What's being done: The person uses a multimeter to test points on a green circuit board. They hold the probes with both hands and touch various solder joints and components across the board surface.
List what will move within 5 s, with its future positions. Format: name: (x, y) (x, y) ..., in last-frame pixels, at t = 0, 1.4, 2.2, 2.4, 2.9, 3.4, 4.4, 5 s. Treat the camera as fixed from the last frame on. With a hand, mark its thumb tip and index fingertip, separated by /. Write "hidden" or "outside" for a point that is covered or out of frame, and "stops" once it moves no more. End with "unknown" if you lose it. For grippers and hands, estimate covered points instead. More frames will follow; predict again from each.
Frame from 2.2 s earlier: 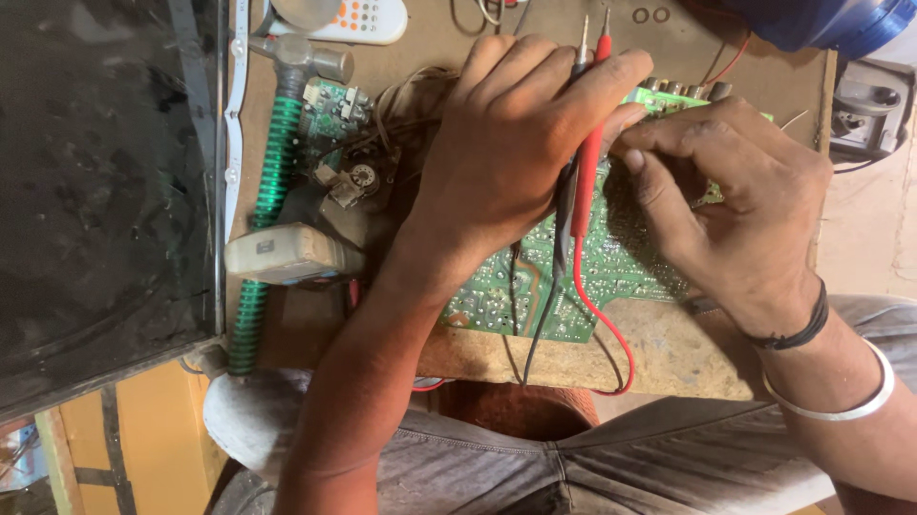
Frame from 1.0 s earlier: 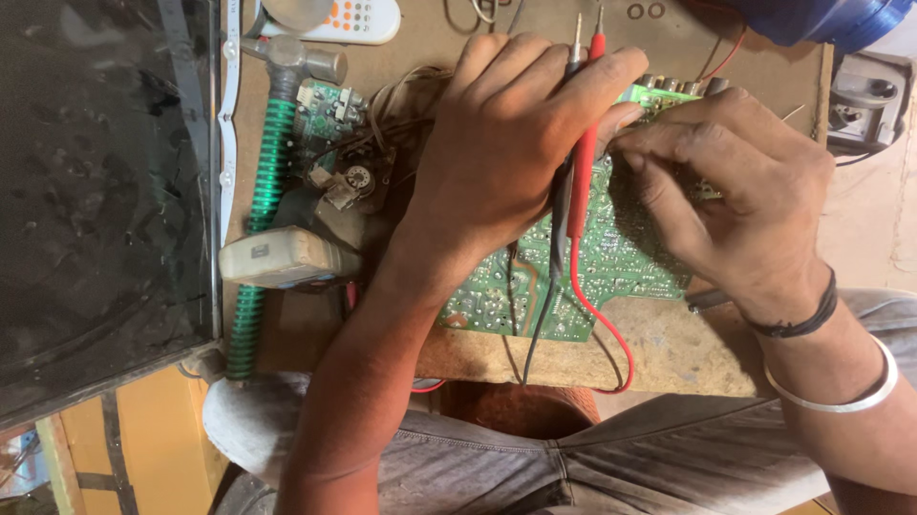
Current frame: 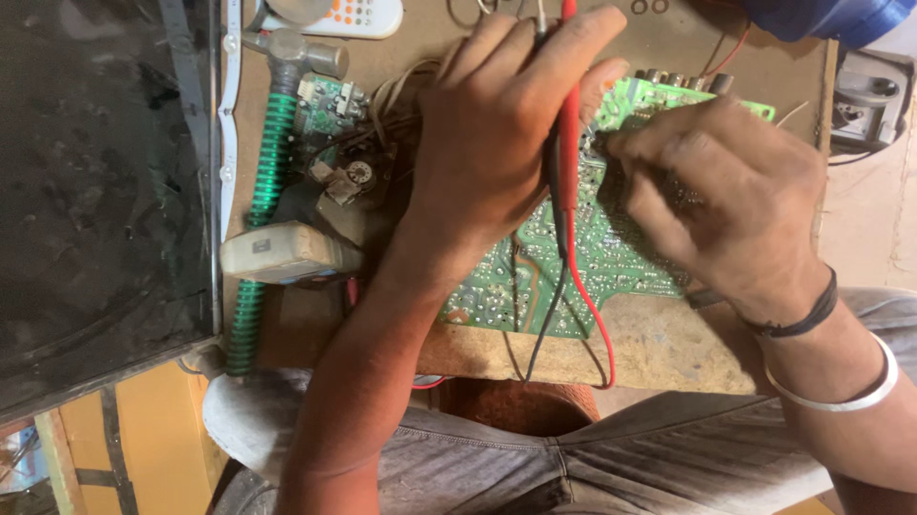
red and black multimeter probes: (563, 147) (573, 153) (579, 187) (586, 181) (587, 196) (580, 175) (532, 152) (533, 157)
small shiny metal blade: hidden hidden (672, 131) (674, 127) (684, 134) (676, 108) hidden hidden
left hand: (625, 71)/(618, 14) (625, 82)/(615, 23) (667, 154)/(663, 103) (651, 144)/(681, 96) (646, 148)/(662, 119) (637, 105)/(645, 83) (605, 44)/(564, 74) (602, 56)/(567, 62)
right hand: (632, 161)/(640, 157) (604, 195)/(629, 196) (684, 139)/(710, 124) (694, 126)/(714, 118) (708, 137)/(701, 121) (671, 113)/(686, 97) (588, 191)/(590, 188) (590, 212)/(591, 198)

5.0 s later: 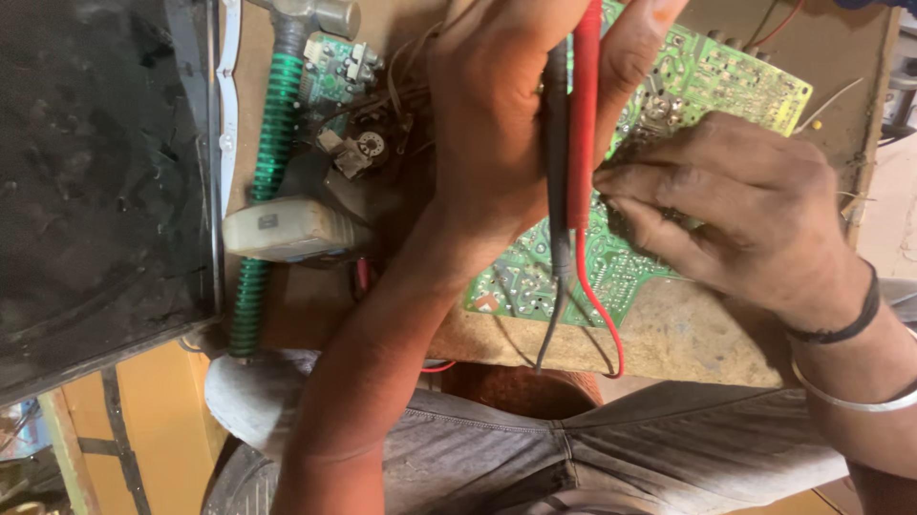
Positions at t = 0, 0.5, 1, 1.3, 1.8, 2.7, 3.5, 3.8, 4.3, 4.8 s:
red and black multimeter probes: (570, 132) (569, 135) (569, 131) (563, 133) (571, 129) (575, 133) (578, 130) (619, 165) (629, 162) (624, 181)
small shiny metal blade: hidden hidden hidden hidden hidden hidden hidden (721, 121) (743, 96) (734, 109)
left hand: (662, 12)/(619, 20) (664, 11)/(620, 13) (664, 10)/(623, 25) (661, 8)/(622, 13) outside outside/(653, 8) (693, 9)/(665, 7) (698, 107)/(752, 33) (686, 102)/(740, 46) (692, 148)/(720, 89)
right hand: (622, 196)/(624, 180) (624, 181)/(630, 167) (615, 190)/(636, 190) (604, 192)/(619, 196) (608, 186)/(615, 183) (612, 192)/(622, 193) (652, 171)/(671, 165) (733, 125)/(751, 115) (731, 133)/(758, 81) (739, 112)/(752, 102)

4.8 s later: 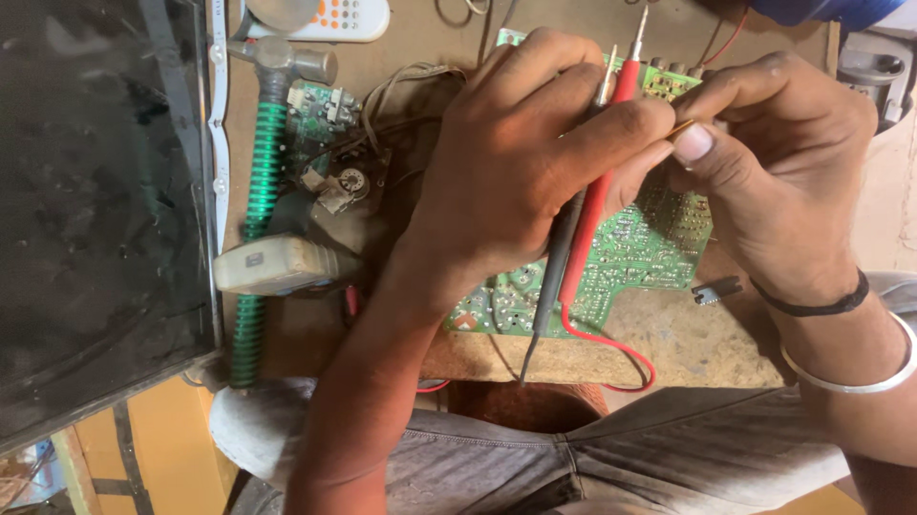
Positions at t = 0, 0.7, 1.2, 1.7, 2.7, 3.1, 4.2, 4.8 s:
red and black multimeter probes: (582, 203) (581, 196) (578, 189) stops
left hand: (642, 169)/(656, 117) (641, 146)/(655, 104) (621, 135)/(644, 102) (616, 125)/(643, 98) (618, 132)/(645, 98) (618, 131)/(642, 100) (659, 139)/(646, 91) (651, 145)/(650, 87)
right hand: (688, 131)/(701, 120) (654, 198)/(663, 182) (616, 223)/(640, 205) (621, 219)/(643, 213) (622, 217)/(644, 215) (622, 214)/(645, 205) (624, 228)/(635, 220) (606, 244)/(649, 253)

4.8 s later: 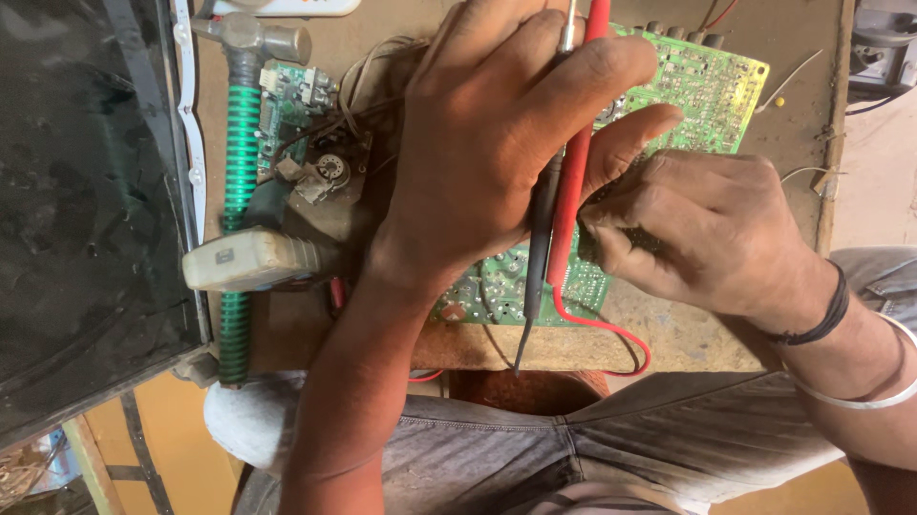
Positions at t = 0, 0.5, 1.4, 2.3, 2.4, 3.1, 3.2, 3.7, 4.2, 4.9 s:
red and black multimeter probes: (560, 164) (559, 162) (560, 164) (569, 170) (572, 176) (572, 193) stops
small shiny metal blade: hidden hidden hidden hidden (645, 151) (665, 147) (663, 146) (672, 139) (660, 160) (649, 161)
left hand: (639, 119)/(636, 53) (656, 115)/(631, 56) (641, 122)/(634, 58) (629, 131)/(635, 89) (625, 135)/(644, 95) (626, 154)/(662, 112) (629, 150)/(665, 113) (629, 151)/(648, 117) (627, 157)/(642, 125) (623, 153)/(627, 127)
right hand: (596, 226)/(641, 235) (606, 205)/(639, 208) (658, 164)/(672, 151) (655, 151)/(671, 139) (661, 150)/(677, 135) (691, 131)/(715, 111) (683, 128)/(709, 113) (679, 141)/(700, 121) (665, 162)/(689, 137) (655, 171)/(683, 142)

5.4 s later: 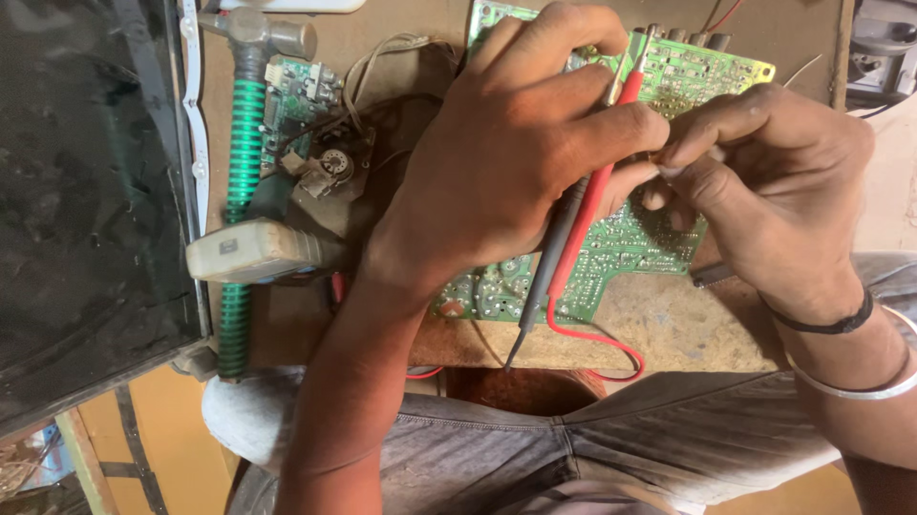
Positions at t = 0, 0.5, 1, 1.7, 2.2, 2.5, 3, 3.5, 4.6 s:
red and black multimeter probes: (582, 195) (578, 194) (574, 198) (569, 166) (572, 169) (571, 171) (568, 173) stops
small shiny metal blade: (659, 163) (643, 160) (629, 175) hidden hidden hidden hidden hidden hidden
left hand: (640, 180)/(646, 127) (623, 164)/(636, 131) (625, 170)/(629, 125) (656, 139)/(627, 106) (658, 140)/(631, 106) (659, 142)/(631, 107) (658, 150)/(626, 109) (627, 144)/(620, 123) (629, 135)/(618, 125)
right hand: (681, 151)/(684, 155) (661, 161)/(678, 148) (644, 168)/(657, 165) (755, 288)/(753, 287) (647, 276)/(656, 260) (624, 305)/(644, 302) (620, 304)/(634, 302) (619, 308)/(631, 306) (744, 210)/(757, 196)

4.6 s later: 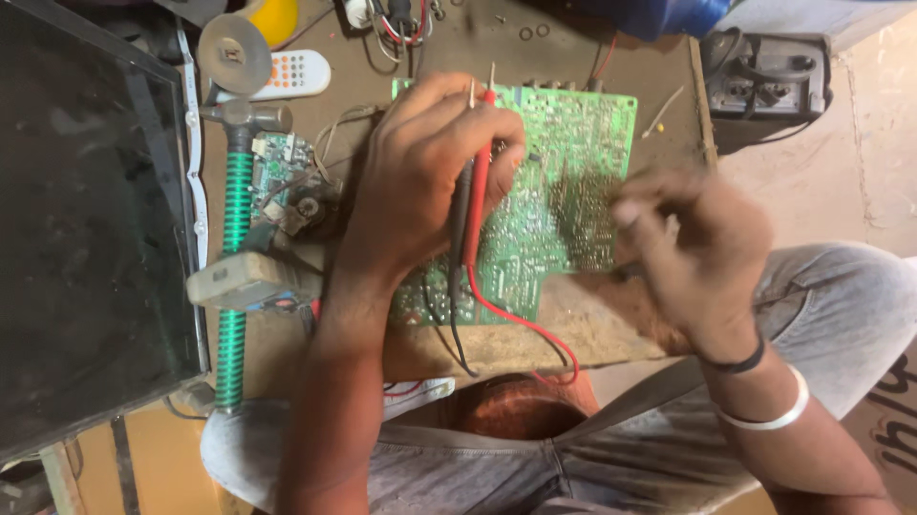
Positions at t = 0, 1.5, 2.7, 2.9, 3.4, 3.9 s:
red and black multimeter probes: (470, 189) (473, 212) (471, 191) stops
left hand: (513, 158)/(501, 151) (515, 180)/(492, 151) (532, 165)/(512, 134) (533, 162)/(513, 130) (533, 165)/(518, 129) (534, 163)/(520, 136)
right hand: (627, 211)/(636, 200) (559, 197)/(569, 177) (646, 157)/(645, 153) (634, 150)/(640, 146) (649, 182)/(662, 178) (633, 196)/(643, 199)

